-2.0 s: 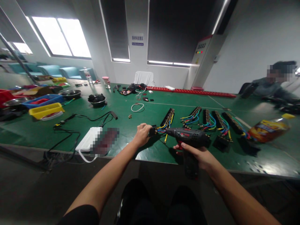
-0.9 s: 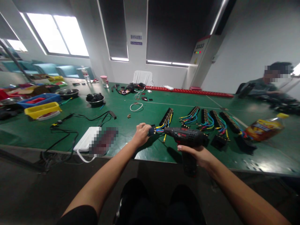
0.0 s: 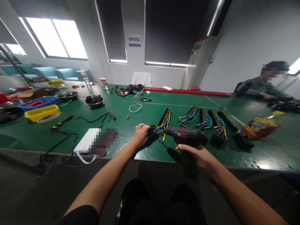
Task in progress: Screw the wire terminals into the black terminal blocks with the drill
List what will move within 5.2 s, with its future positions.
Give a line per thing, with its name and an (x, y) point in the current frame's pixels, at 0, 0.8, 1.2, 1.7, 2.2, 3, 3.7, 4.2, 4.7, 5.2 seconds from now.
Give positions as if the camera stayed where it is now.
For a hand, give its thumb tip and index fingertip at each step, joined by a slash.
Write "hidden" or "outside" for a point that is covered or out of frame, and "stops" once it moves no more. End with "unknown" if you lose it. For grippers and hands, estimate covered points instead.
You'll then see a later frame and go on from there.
black and red cordless drill: (188, 138) (184, 137) (184, 138) (184, 138) (183, 138) (185, 136) (185, 132) stops
right hand: (179, 146)/(178, 144) (176, 144)/(175, 143) (176, 144)/(175, 143) (175, 145)/(175, 143) (174, 144)/(174, 143) (175, 143)/(175, 142) (175, 140)/(177, 140) (175, 140)/(177, 140) (176, 139)/(176, 138) (176, 142)/(173, 134)

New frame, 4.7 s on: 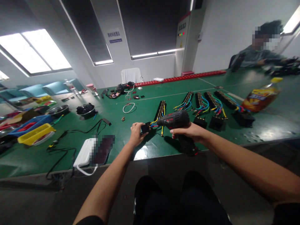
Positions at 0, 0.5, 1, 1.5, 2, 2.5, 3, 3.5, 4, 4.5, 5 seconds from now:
black and red cordless drill: (178, 122) (176, 122) (177, 123) (178, 122) (182, 124) (180, 126) (178, 127) (177, 126) (179, 125) (184, 129) (176, 143)
right hand: (171, 132)/(171, 131) (171, 136)/(168, 128) (170, 135)/(166, 127) (171, 134)/(169, 127) (174, 136)/(174, 131) (173, 138)/(171, 131) (172, 138)/(169, 130) (170, 137)/(170, 135) (171, 136)/(171, 133) (174, 138)/(174, 135) (165, 143)/(167, 143)

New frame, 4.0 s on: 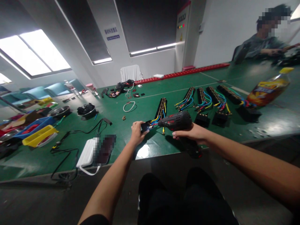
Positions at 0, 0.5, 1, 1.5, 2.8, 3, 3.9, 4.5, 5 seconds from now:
black and red cordless drill: (180, 123) (186, 127) (178, 142) (172, 138) (176, 138) (177, 139) (198, 147) (189, 126) (190, 126)
black terminal block: (144, 127) (144, 127) (144, 128) (145, 127) (144, 129) (144, 129) (140, 127) (134, 127) (134, 127)
left hand: (148, 130)/(145, 123) (148, 130)/(144, 124) (148, 131)/(143, 125) (149, 131)/(143, 125) (143, 134)/(141, 126) (143, 133)/(140, 127) (141, 130)/(136, 125) (151, 133)/(152, 131) (149, 128)/(149, 128)
right hand: (172, 135)/(172, 132) (176, 136)/(175, 134) (167, 142)/(168, 142) (165, 137)/(165, 139) (171, 136)/(169, 137) (170, 136)/(169, 138) (191, 146)/(189, 147) (188, 128)/(182, 127) (188, 127)/(184, 127)

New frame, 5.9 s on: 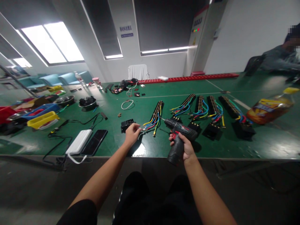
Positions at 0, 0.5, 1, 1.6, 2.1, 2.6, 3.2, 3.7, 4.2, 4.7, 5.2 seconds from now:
left hand: (141, 129)/(140, 127) (140, 127)/(140, 128) (146, 123)/(147, 123) (147, 123)/(148, 123) (139, 119)/(143, 116) (137, 127)/(139, 125) (141, 126)/(142, 125) (141, 127)/(143, 127) (149, 123)/(150, 119) (157, 124)/(157, 120) (156, 119)/(158, 115)

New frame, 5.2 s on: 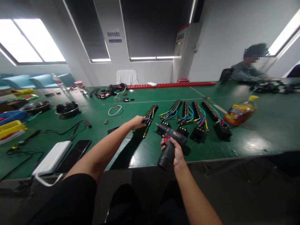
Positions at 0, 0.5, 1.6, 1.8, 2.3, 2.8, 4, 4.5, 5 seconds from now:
left hand: (145, 125)/(148, 121) (147, 118)/(150, 114) (141, 129)/(141, 126) (142, 124)/(143, 125) (143, 126)/(144, 125) (145, 126)/(146, 127) (148, 127)/(146, 125) (149, 128)/(147, 125) (147, 125)/(147, 124)

